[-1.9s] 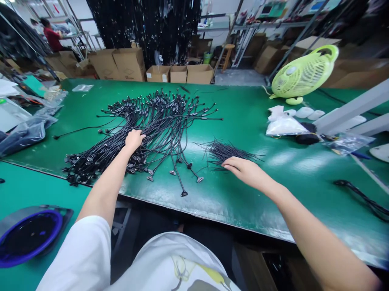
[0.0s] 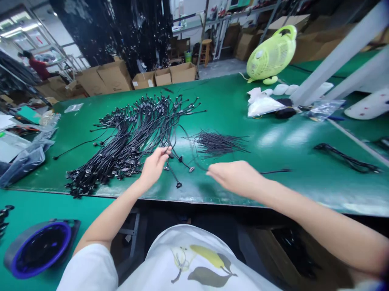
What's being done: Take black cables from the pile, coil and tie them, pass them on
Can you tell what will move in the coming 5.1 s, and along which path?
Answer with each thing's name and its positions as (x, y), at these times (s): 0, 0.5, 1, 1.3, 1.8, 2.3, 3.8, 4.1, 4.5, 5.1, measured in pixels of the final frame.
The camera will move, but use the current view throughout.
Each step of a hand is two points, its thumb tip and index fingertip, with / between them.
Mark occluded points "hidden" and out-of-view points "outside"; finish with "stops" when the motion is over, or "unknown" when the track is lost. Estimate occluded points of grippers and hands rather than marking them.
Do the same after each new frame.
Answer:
black cable: (194, 154) (174, 155) (181, 165) (176, 179) (184, 179) (190, 185) (197, 198) (193, 196) (196, 198) (184, 177)
left hand: (168, 156)/(169, 154) (142, 162)/(155, 161) (143, 185)/(155, 186) (168, 173)/(174, 175) (179, 179)/(183, 192) (195, 197)/(197, 197) (201, 197)/(197, 207) (198, 195)/(194, 205) (198, 196)/(196, 207) (185, 180)/(187, 187)
right hand: (210, 171)/(218, 174) (218, 157)/(218, 160) (242, 146)/(232, 147) (200, 196)/(205, 198) (189, 166)/(190, 176) (198, 169)/(187, 174) (197, 199)/(201, 198) (197, 197)/(199, 198) (199, 202)/(201, 203) (215, 141)/(214, 142)

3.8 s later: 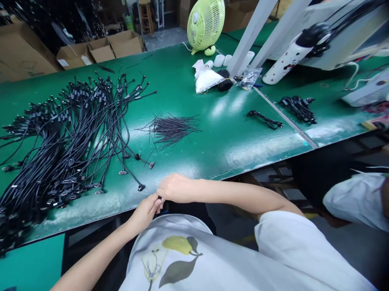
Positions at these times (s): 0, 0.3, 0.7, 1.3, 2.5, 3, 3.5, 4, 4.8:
black cable: (159, 198) (154, 199) (159, 199) (141, 181) (142, 204) (146, 196) (144, 171) (142, 183) (169, 172)
left hand: (162, 197)/(160, 207) (158, 197)/(157, 207) (159, 197)/(159, 208) (140, 186)/(146, 191) (150, 204)/(146, 208) (148, 206)/(149, 200) (126, 195)/(151, 200) (138, 196)/(139, 181) (170, 190)/(170, 179)
right hand: (160, 199)/(164, 195) (158, 198)/(162, 196) (161, 201)/(165, 200) (169, 128)/(169, 129) (148, 209)/(147, 203) (145, 196)/(150, 196) (138, 184)/(146, 191) (142, 190)/(148, 195) (170, 169)/(165, 176)

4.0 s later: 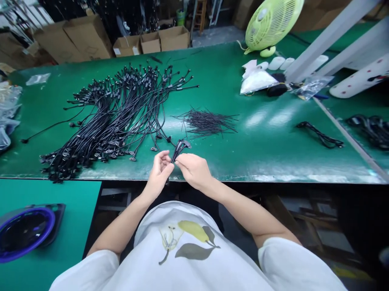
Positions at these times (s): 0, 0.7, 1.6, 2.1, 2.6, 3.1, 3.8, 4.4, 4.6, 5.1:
black cable: (175, 157) (196, 157) (270, 127) (329, 130) stops
black cable: hidden hidden hidden (141, 101) (157, 91) (176, 142) (162, 161) (173, 160) (174, 162) (173, 171)
left hand: (174, 164)/(174, 154) (198, 171)/(199, 163) (135, 136)/(136, 129) (135, 117)/(138, 119) (106, 136)/(107, 143) (174, 150)/(176, 156) (139, 148)/(148, 145) (159, 154)/(168, 170) (162, 158)/(168, 174) (171, 164)/(175, 179)
right hand: (177, 160)/(179, 167) (203, 152)/(195, 159) (258, 124)/(244, 123) (180, 121)/(175, 111) (205, 70)/(223, 84) (183, 154)/(190, 152) (188, 175)/(194, 176) (174, 148)/(177, 153) (176, 152)/(171, 150) (177, 153)/(165, 157)

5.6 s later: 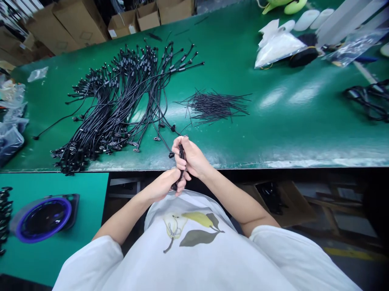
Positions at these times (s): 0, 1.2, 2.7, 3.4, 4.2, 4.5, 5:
black cable: (181, 163) (192, 170) (177, 170) (170, 150) (179, 158) (182, 152) (196, 154)
left hand: (182, 169)/(186, 181) (191, 168)/(187, 179) (186, 170)/(180, 175) (163, 143)/(182, 143) (184, 155)/(189, 161) (185, 152)/(178, 138) (195, 161)/(197, 154)
right hand: (180, 137)/(176, 146) (193, 170)/(195, 169) (185, 172)/(187, 175) (176, 151)/(178, 158) (185, 156)/(184, 161) (184, 159)/(182, 160) (194, 161)/(199, 156)

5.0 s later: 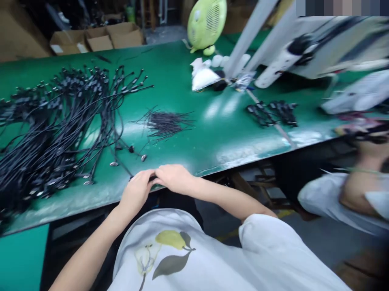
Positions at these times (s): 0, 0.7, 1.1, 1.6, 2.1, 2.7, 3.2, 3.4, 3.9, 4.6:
black cable: (153, 175) (238, 125) (243, 126) stops
black cable: hidden hidden hidden hidden (92, 130) (81, 124) (117, 176) (122, 176) (91, 156) (127, 183)
left hand: (154, 182)/(155, 175) (137, 179)/(140, 173) (117, 152)/(114, 143) (109, 163)/(100, 159) (85, 163)/(82, 154) (41, 196)/(54, 199) (109, 187)/(118, 181) (93, 193)/(107, 195) (55, 184)/(69, 173) (119, 186)/(130, 189)
right hand: (152, 182)/(158, 175) (239, 125)/(232, 126) (166, 136)/(165, 138) (122, 139)/(118, 137) (115, 99)/(109, 104) (115, 53)/(116, 58) (127, 184)/(136, 181) (136, 156)/(143, 153) (148, 175)/(154, 174) (128, 176)/(131, 182)

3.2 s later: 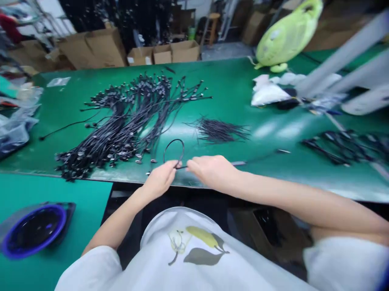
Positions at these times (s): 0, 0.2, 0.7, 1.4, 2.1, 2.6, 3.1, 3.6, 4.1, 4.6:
black cable: (181, 162) (189, 162) (169, 140) (187, 170) (195, 180) (202, 188) (205, 175) (195, 187) (189, 164) (194, 162)
black twist tie: hidden hidden hidden hidden hidden hidden hidden hidden (227, 132) (186, 164)
left hand: (174, 168)/(179, 166) (169, 167)/(175, 173) (147, 152)/(154, 147) (182, 170)/(185, 177) (196, 187)/(195, 196) (199, 189)/(203, 205) (198, 184)/(191, 192) (200, 190)/(194, 199) (189, 166)/(187, 174) (194, 164)/(197, 164)
right hand: (189, 171)/(195, 172) (203, 150)/(205, 150) (208, 169)/(209, 172) (190, 165)/(191, 171) (201, 165)/(188, 167) (210, 151)/(197, 171) (197, 185)/(199, 189) (199, 191)/(200, 193) (229, 130)/(227, 132) (196, 172)/(194, 175)

